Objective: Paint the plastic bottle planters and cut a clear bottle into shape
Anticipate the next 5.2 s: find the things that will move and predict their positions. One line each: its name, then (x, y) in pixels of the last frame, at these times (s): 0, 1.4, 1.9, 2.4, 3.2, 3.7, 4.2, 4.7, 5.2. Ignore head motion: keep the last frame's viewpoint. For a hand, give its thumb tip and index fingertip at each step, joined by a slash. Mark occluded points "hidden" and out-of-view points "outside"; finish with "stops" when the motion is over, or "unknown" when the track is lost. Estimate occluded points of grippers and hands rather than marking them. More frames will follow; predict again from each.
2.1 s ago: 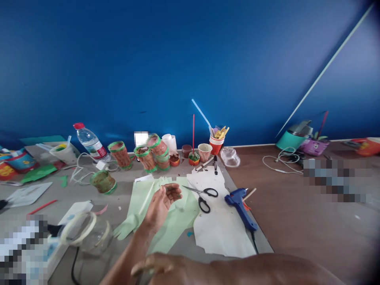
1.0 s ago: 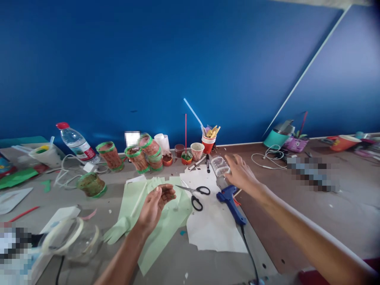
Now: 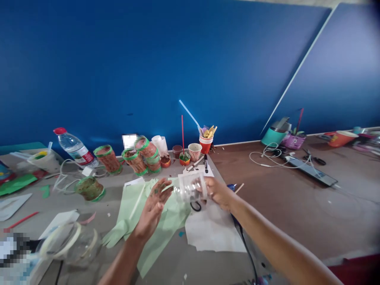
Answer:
clear cut plastic bottle section: (192, 188) (174, 185) (170, 185) (171, 186) (167, 180) stops
small white tape strip: (167, 188) (188, 189) (188, 188) (190, 188) (187, 197) (184, 204) (184, 209) (182, 218) (181, 217)
left hand: (161, 202)/(165, 180) (167, 190)/(165, 183) (169, 191)/(162, 182) (170, 194)/(161, 181) (159, 189)/(157, 181) (151, 185)/(162, 184) (159, 185)/(167, 186) (157, 184)/(165, 183) (156, 183)/(165, 182)
right hand: (194, 187)/(194, 188) (190, 191)/(191, 195) (192, 189)/(192, 194) (194, 189)/(194, 194) (203, 177)/(200, 194) (183, 204)/(189, 209) (185, 202)/(192, 217) (179, 227)/(186, 216) (179, 215)/(185, 217)

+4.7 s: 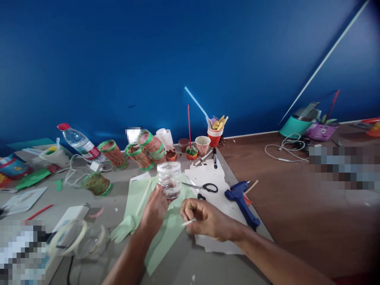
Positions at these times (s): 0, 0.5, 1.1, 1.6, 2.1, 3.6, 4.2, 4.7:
clear cut plastic bottle section: (169, 180) (169, 180) (169, 180) (168, 179) (163, 177) stops
small white tape strip: (189, 222) (188, 221) (187, 243) hidden hidden hidden hidden hidden
left hand: (162, 183)/(170, 181) (161, 182)/(171, 180) (160, 182)/(169, 180) (159, 181)/(169, 180) (151, 180)/(162, 174) (153, 182)/(168, 177) stops
right hand: (186, 234)/(193, 219) (186, 220)/(193, 220) (186, 233)/(177, 244) (200, 235)/(169, 221) (197, 263)/(170, 212) (191, 203)/(188, 174) (194, 195)/(189, 175) (204, 198)/(205, 190)

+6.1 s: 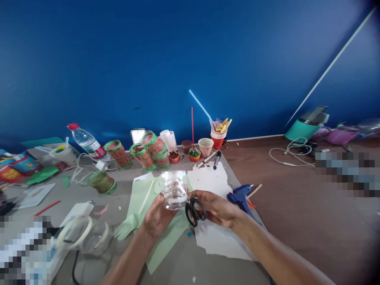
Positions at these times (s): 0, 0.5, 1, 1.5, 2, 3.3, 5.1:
clear cut plastic bottle section: (175, 190) (165, 180) (156, 177) (154, 176) (155, 175) (153, 175) (156, 176)
black-handled scissors: (194, 207) (196, 186) (192, 202) (189, 202) (190, 203) (190, 202) (185, 207)
left hand: (162, 194)/(176, 184) (156, 186)/(166, 178) (146, 181)/(154, 171) (149, 181)/(150, 171) (153, 181)/(153, 171) (151, 180)/(151, 173) (158, 184)/(157, 175)
right hand: (195, 204)/(190, 199) (201, 193)/(191, 188) (210, 207)/(195, 211) (200, 203)/(184, 206) (196, 209)/(184, 208) (198, 202)/(184, 208) (186, 217)/(180, 211)

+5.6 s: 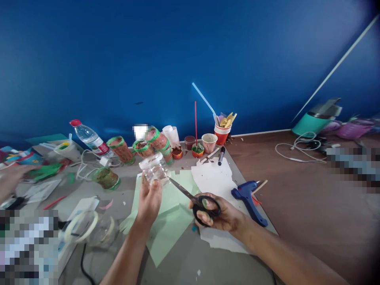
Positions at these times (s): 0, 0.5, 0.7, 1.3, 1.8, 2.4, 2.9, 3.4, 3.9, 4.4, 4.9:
clear cut plastic bottle section: (164, 175) (168, 177) (172, 175) (176, 178) (189, 184) (201, 189) (201, 193) (200, 191) (196, 193) (200, 189) (197, 192)
black-handled scissors: (195, 201) (221, 234) (206, 178) (206, 182) (210, 189) stops
right hand: (207, 203)/(190, 209) (234, 230)/(211, 247) (214, 188)/(201, 185) (211, 189)/(209, 179) (203, 182)/(198, 168) (211, 174)/(211, 180) (208, 176)/(208, 183) (206, 178)/(208, 186) (207, 179)/(207, 186) (209, 177)/(210, 183) (206, 183)/(208, 190)

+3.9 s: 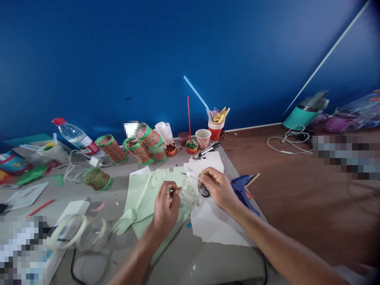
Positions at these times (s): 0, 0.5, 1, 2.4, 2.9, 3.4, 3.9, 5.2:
clear cut plastic bottle section: (189, 190) (193, 185) (190, 189) (189, 186) (165, 173) (193, 184) (196, 184) (201, 185)
left hand: (176, 189)/(179, 192) (181, 194)/(187, 187) (176, 190)/(180, 192) (176, 182)/(181, 179) (148, 179)/(153, 173) (180, 200)/(188, 193) (183, 198)/(189, 196) (155, 175)/(164, 184)
right hand: (200, 175)/(200, 182) (202, 173)/(203, 179) (199, 180)/(201, 186) (207, 180)/(206, 185) (207, 173)/(200, 161) (204, 180)/(199, 165) (190, 183)/(191, 179) (220, 187)/(196, 173)

